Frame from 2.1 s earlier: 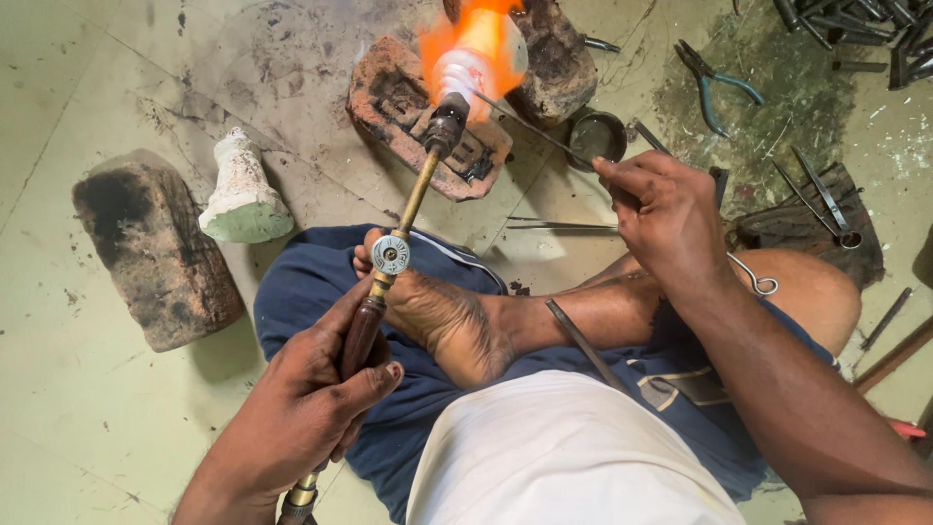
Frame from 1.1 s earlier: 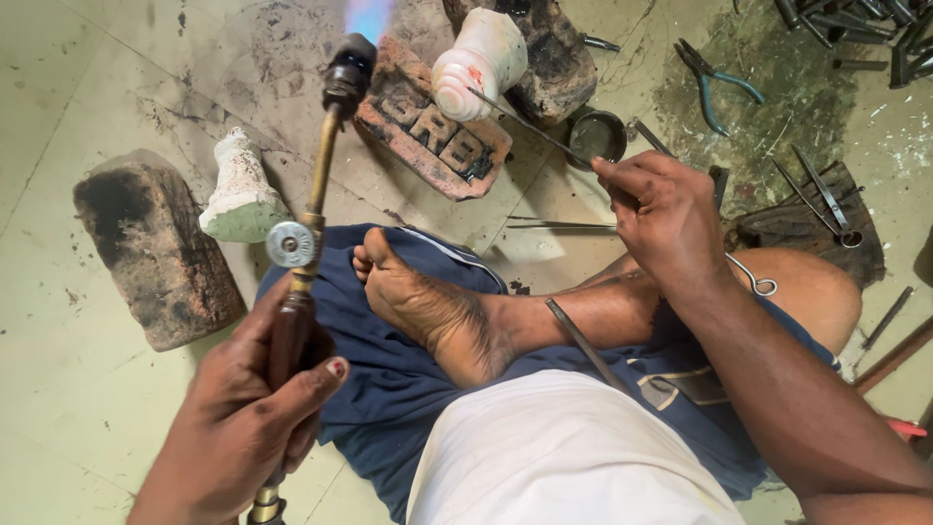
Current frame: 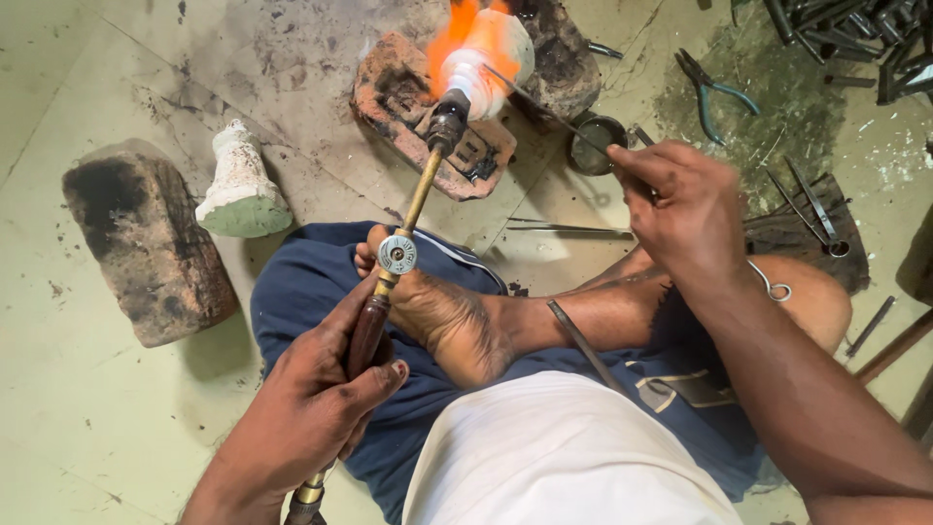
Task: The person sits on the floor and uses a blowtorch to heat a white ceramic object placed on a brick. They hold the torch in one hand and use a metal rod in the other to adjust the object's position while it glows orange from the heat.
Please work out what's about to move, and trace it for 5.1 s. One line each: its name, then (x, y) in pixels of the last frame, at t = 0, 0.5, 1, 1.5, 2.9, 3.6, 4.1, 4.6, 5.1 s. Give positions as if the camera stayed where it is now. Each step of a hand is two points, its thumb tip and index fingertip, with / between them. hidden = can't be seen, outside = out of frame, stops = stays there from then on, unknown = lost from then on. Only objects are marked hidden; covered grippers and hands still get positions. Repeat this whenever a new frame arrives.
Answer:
brass blowtorch with brown handle: (391, 271) (400, 273) (393, 273) (398, 273) (389, 271) (364, 267) (404, 279) (395, 278) (388, 278)
left hand: (405, 372)/(394, 273) (410, 373)/(401, 274) (404, 376)/(395, 278) (407, 372)/(396, 274) (401, 373)/(394, 277) (380, 374)/(372, 273) (416, 379)/(408, 278) (404, 378)/(397, 276) (396, 380)/(394, 283)

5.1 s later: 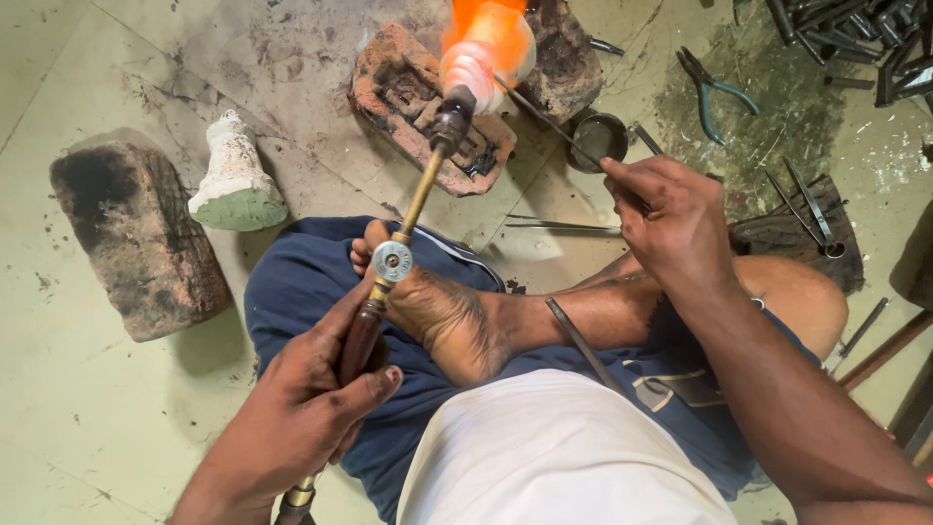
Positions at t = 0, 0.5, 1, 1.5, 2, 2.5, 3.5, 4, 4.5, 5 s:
brass blowtorch with brown handle: (386, 277) (379, 275) (366, 271) (394, 277) (383, 273) (361, 265) (384, 271) (385, 272) (396, 280) (400, 283)
long thin metal rod with looped end: (618, 182) (619, 178) (624, 167) (633, 176) (623, 166) (638, 161) (624, 164) (628, 168) (633, 172) (633, 180)
left hand: (394, 380)/(392, 282) (385, 378)/(383, 283) (385, 369)/(381, 270) (406, 377)/(400, 273) (388, 378)/(382, 269) (376, 371)/(374, 272) (395, 375)/(388, 273) (396, 375)/(389, 266) (403, 381)/(396, 276) (412, 383)/(407, 282)
right hand: (619, 189)/(606, 160) (615, 188)/(606, 158) (619, 176)/(607, 145) (630, 185)/(620, 154) (611, 171)/(603, 142) (633, 171)/(620, 139) (611, 165)/(602, 139) (617, 170)/(610, 145) (632, 179)/(617, 149) (630, 188)/(618, 158)

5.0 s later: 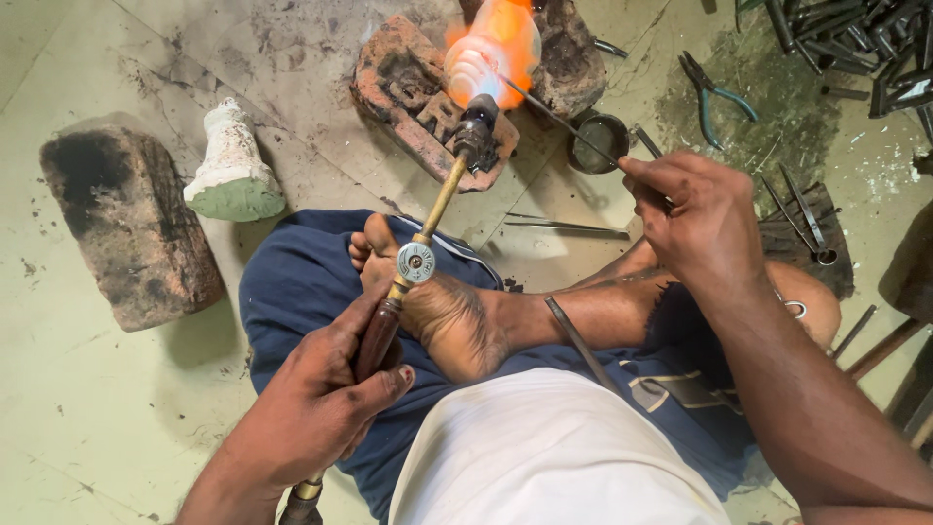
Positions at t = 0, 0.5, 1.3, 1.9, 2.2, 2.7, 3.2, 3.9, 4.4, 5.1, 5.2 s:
brass blowtorch with brown handle: (404, 277) (398, 273) (381, 271) (342, 264) (341, 265) (342, 266) (408, 300) (446, 321) (429, 324) (316, 268) (314, 265)
long thin metal rod with looped end: (639, 181) (637, 176) (635, 181) (635, 185) (630, 186) (624, 208) (604, 277) (579, 262) stops
left hand: (415, 377)/(411, 276) (403, 376)/(400, 275) (389, 372)/(388, 277) (363, 371)/(355, 267) (362, 373)/(353, 265) (367, 376)/(357, 269) (400, 405)/(381, 295) (432, 416)/(402, 315) (431, 414)/(389, 328) (346, 334)/(337, 326) (345, 334)/(337, 317)
right hand: (635, 188)/(624, 158) (632, 184)/(623, 156) (634, 188)/(621, 163) (635, 194)/(624, 165) (634, 202)/(619, 169) (618, 208)/(612, 184) (595, 267)/(590, 245) (530, 355)/(546, 296) (427, 364)/(414, 339) (580, 235)/(572, 213) (582, 219)/(572, 212)

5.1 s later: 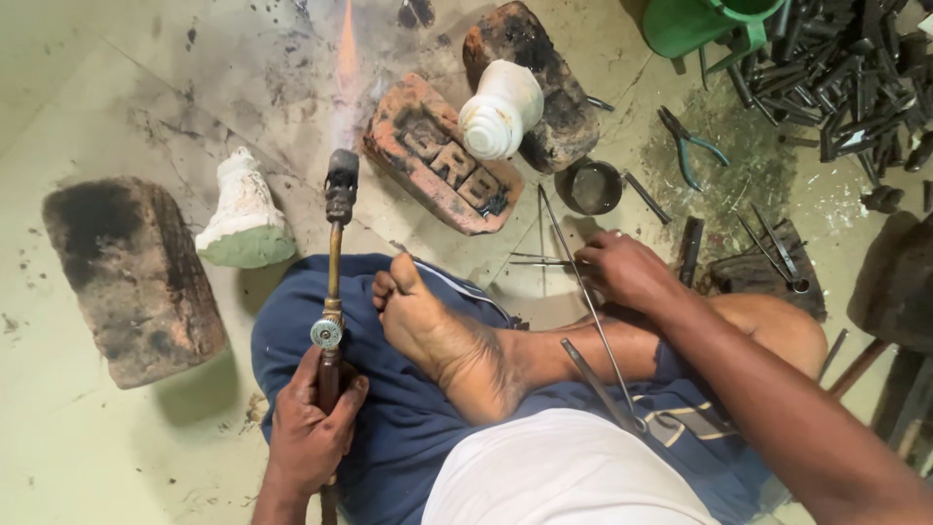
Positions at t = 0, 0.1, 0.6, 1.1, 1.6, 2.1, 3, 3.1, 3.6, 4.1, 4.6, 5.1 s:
brass blowtorch with brown handle: (332, 314) (331, 311) (346, 297) (419, 275) (418, 260) (414, 235) (408, 229) (392, 224) (413, 267) (434, 238) (430, 218) (439, 245)
steel tweezers: (561, 261) (560, 259) (651, 225) (585, 133) (581, 124) (580, 116) (592, 108) (607, 116) (630, 141) (627, 122) (627, 115) (634, 124)
smooth white bell-shaped object: (501, 109) (501, 109) (501, 109) (501, 109) (498, 105) (498, 100) (500, 102) (505, 106) (517, 137) (509, 121) (498, 109) (506, 123)
left hand: (364, 380)/(354, 372) (364, 380)/(355, 363) (378, 371)/(355, 322) (438, 359)/(402, 295) (436, 341)/(407, 286) (431, 313)/(404, 258) (427, 307)/(400, 252) (417, 303)/(389, 254) (430, 337)/(396, 278) (444, 317)/(420, 258) (437, 305)/(415, 244) (443, 330)/(418, 264)
right hand: (584, 272)/(574, 250) (584, 256)/(573, 250) (682, 243)/(675, 226) (595, 146)/(592, 125) (595, 143)/(589, 123) (598, 122)/(590, 105) (621, 123)/(612, 106) (625, 129)/(615, 108) (643, 150)/(636, 133) (645, 130)/(637, 114) (649, 123)/(642, 112) (656, 130)/(647, 117)

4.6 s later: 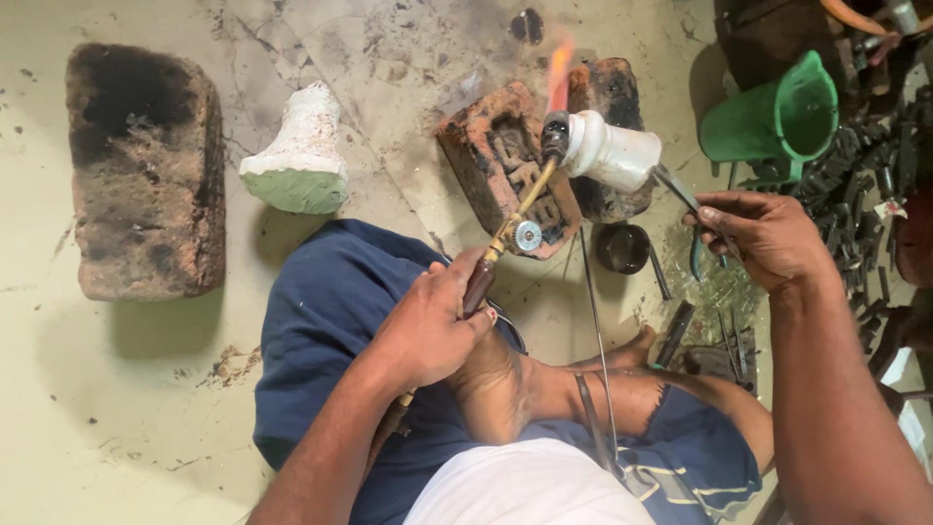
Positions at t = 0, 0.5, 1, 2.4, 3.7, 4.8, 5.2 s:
brass blowtorch with brown handle: (509, 229) (501, 257) (492, 268) (511, 245) (505, 283) (504, 270) (508, 268)
steel tweezers: (685, 197) (691, 207) (655, 189) (655, 230) (656, 237) (667, 213) (715, 227)
smooth white bell-shaped object: (608, 152) (614, 169) (624, 164) stops
left hand: (490, 316)/(480, 248) (481, 343)/(472, 268) (480, 353)/(468, 283) (499, 324)/(488, 260) (483, 369)/(484, 295) (491, 348)/(487, 281) (494, 350)/(482, 280)
right hand: (707, 212)/(699, 200) (714, 221)/(704, 206) (679, 212)/(672, 200) (666, 244)/(668, 224) (671, 256)/(667, 243) (666, 217)/(672, 198) (734, 259)/(731, 225)

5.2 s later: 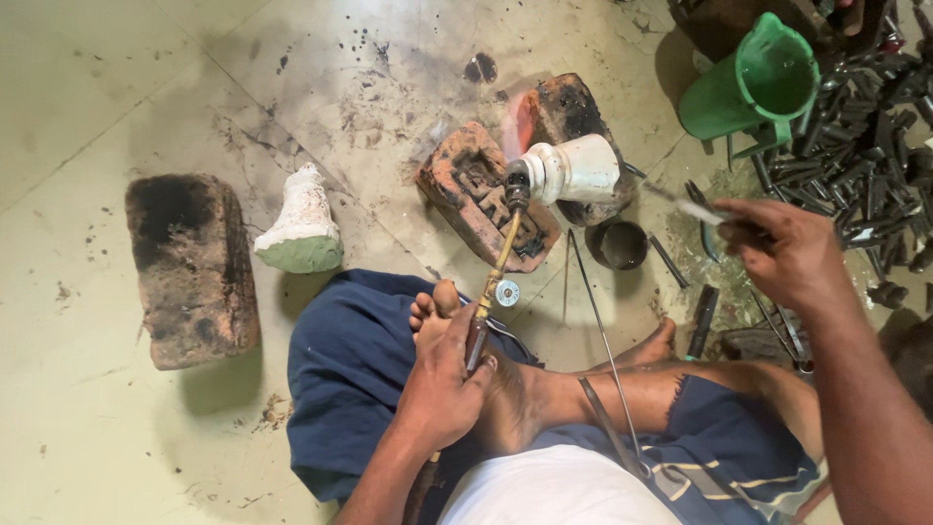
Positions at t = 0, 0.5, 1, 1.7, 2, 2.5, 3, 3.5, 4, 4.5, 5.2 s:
steel tweezers: (692, 209) (594, 170) (577, 169) (572, 172) (571, 173) (574, 175) (575, 176) (670, 197) (606, 234) (641, 231) (652, 220)
soot-blackened brick: (576, 147) (576, 147) (576, 147) (576, 147) (576, 147) (576, 147) (576, 147) (576, 147) (578, 143) (588, 141) (599, 141)
right hand: (719, 236)/(708, 204) (664, 193)/(614, 174) (627, 183)/(593, 167) (598, 197)/(598, 176) (605, 205)/(602, 177) (613, 209)/(597, 171) (616, 212)/(596, 172) (687, 226)/(684, 200) (626, 255)/(607, 225) (660, 254)/(659, 233) (662, 231)/(656, 211)

